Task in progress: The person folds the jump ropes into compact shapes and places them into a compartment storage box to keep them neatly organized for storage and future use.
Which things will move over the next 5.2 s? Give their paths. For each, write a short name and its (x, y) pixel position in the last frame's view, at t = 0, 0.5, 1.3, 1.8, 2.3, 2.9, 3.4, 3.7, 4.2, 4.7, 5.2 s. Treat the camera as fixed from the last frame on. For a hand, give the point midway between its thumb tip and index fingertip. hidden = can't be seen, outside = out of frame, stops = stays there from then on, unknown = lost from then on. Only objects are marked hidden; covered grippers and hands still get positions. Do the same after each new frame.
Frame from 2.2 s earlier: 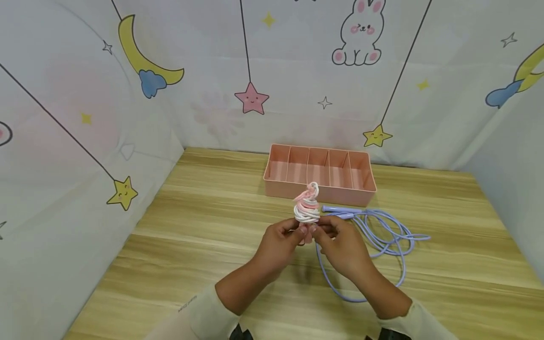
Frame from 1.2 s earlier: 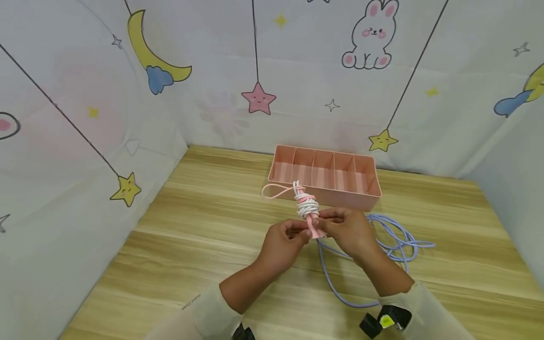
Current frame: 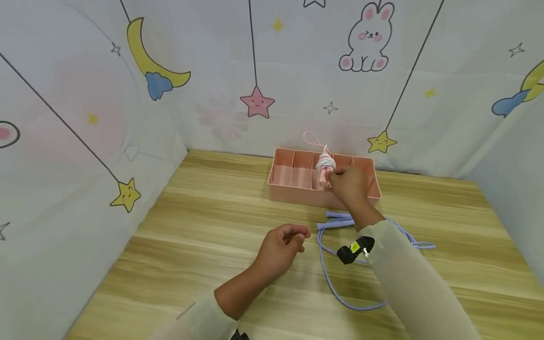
pink and white jump rope: (326, 164) (324, 168) (317, 169) (319, 166) (319, 181) stops
lavender blue jump rope: (338, 250) (338, 250) (338, 250) (338, 250) (338, 250) (340, 220) (340, 220) (343, 215) (343, 219) (324, 232) (320, 240)
left hand: (301, 232) (295, 231) (289, 233) (287, 234) (289, 234) (294, 235) (293, 236) (294, 237) (297, 235) (302, 228) (309, 248)
right hand: (324, 173) (321, 176) (314, 179) (311, 185) (320, 174) (334, 216) (338, 220) (345, 216) (343, 218) (322, 226) (318, 228)

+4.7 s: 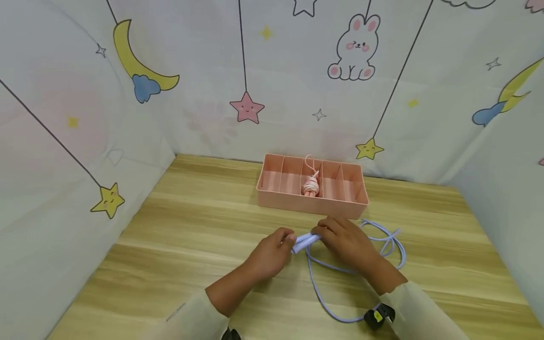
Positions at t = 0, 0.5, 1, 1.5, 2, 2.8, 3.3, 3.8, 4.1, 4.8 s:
lavender blue jump rope: (309, 241) (304, 249) (306, 251) (308, 237) (298, 222) (290, 226) (291, 225) (302, 237) (315, 265) (300, 231)
left hand: (291, 234) (297, 254) (301, 258) (295, 254) (294, 237) (288, 239) (291, 234) (281, 247) (297, 265) (288, 240)
right hand: (311, 231) (307, 233) (308, 233) (319, 216) (307, 222) (295, 240) (295, 245) (310, 242) (301, 231) (298, 248)

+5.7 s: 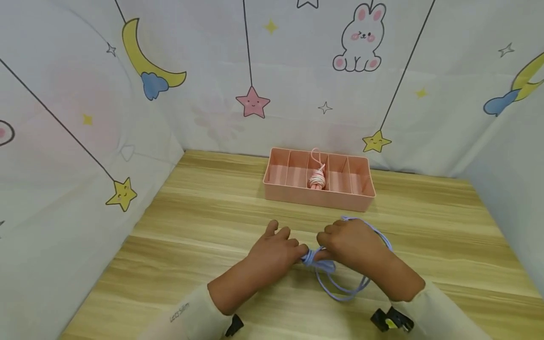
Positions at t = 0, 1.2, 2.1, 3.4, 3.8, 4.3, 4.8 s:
lavender blue jump rope: (315, 260) (300, 224) (301, 217) (319, 248) (299, 208) (300, 227) (314, 262)
left hand: (292, 253) (286, 230) (292, 222) (307, 246) (288, 218) (284, 232) (298, 263)
right hand: (317, 252) (305, 251) (311, 240) (321, 232) (306, 254) (315, 237) (321, 232)

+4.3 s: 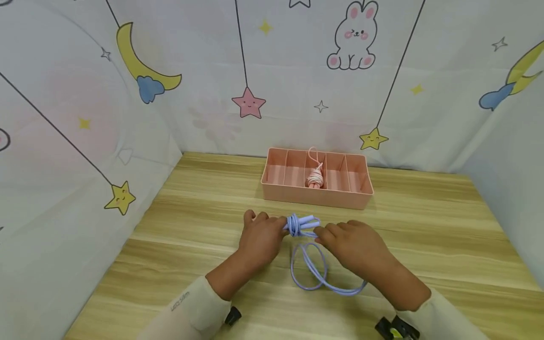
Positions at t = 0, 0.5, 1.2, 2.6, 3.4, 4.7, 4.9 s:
lavender blue jump rope: (298, 226) (312, 261) (301, 219) (313, 253) (301, 231) (297, 214) (300, 216)
left hand: (282, 232) (296, 262) (290, 226) (301, 251) (280, 237) (287, 229) (288, 230)
right hand: (312, 236) (318, 231) (301, 248) (312, 231) (306, 251) (302, 244) (305, 251)

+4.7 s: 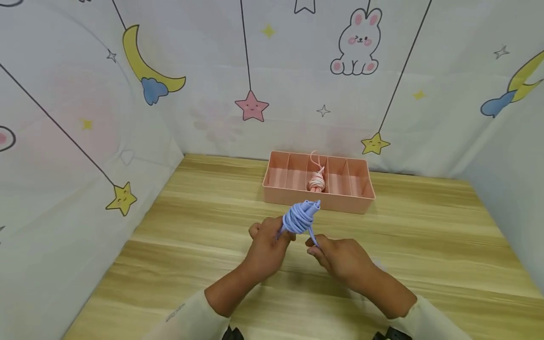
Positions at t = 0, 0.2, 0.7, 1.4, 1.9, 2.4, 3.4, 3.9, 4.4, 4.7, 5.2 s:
lavender blue jump rope: (299, 217) (302, 219) (309, 257) (311, 259) (306, 244) (309, 240) (315, 239) (312, 238) (311, 246) (309, 246) (310, 251)
left hand: (289, 232) (290, 233) (291, 251) (296, 259) (299, 249) (304, 245) (309, 247) (307, 248) (299, 253) stops
right hand: (305, 247) (307, 255) (314, 256) (320, 242) (319, 245) (327, 265) (333, 242) (335, 243) (328, 251) (324, 253) (329, 249)

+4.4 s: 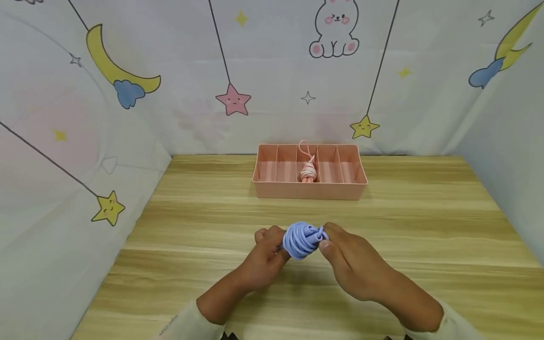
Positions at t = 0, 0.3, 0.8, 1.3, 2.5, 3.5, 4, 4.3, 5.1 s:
left hand: (291, 247) (290, 248) (290, 251) (292, 252) (291, 252) (294, 238) (304, 234) (307, 232) (302, 232)
right hand: (318, 244) (314, 246) (318, 242) (319, 244) (319, 230) (319, 232) (308, 239) (313, 231) (308, 238)

